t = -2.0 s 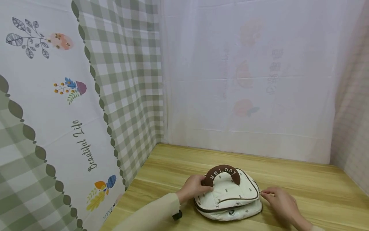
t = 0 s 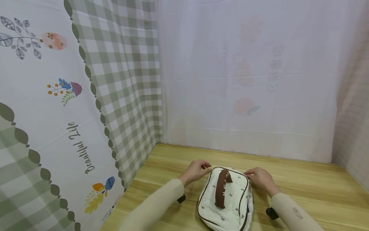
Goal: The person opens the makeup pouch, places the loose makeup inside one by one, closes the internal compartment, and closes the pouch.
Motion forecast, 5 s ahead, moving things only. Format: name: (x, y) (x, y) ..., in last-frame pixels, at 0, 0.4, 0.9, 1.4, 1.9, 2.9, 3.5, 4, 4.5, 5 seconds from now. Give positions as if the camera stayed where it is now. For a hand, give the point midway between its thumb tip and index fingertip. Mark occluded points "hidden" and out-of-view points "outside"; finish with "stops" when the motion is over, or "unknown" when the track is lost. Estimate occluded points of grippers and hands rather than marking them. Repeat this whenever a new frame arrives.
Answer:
white patterned makeup pouch with brown handle: (225, 199) (225, 200) (225, 200) (225, 200) (225, 201) (225, 201) (222, 196) (224, 195) (227, 192) (229, 192)
left hand: (215, 170) (227, 176) (232, 180) (235, 184) (235, 185) (228, 185) (220, 177) (217, 175) (211, 178) (214, 183)
right hand: (249, 176) (250, 176) (250, 177) (249, 178) (249, 179) (254, 193) (254, 212) (261, 214) (264, 196) (262, 183)

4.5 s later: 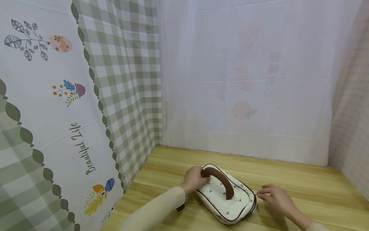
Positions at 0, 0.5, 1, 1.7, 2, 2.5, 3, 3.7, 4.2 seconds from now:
left hand: (211, 180) (213, 185) (213, 184) (216, 186) (217, 188) stops
right hand: (262, 197) (260, 185) (259, 180) (258, 180) (258, 181) (258, 181) (259, 183) (268, 195) (271, 205)

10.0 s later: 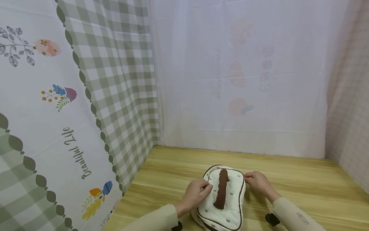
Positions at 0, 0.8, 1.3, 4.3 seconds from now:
left hand: (218, 190) (226, 181) (223, 178) unknown

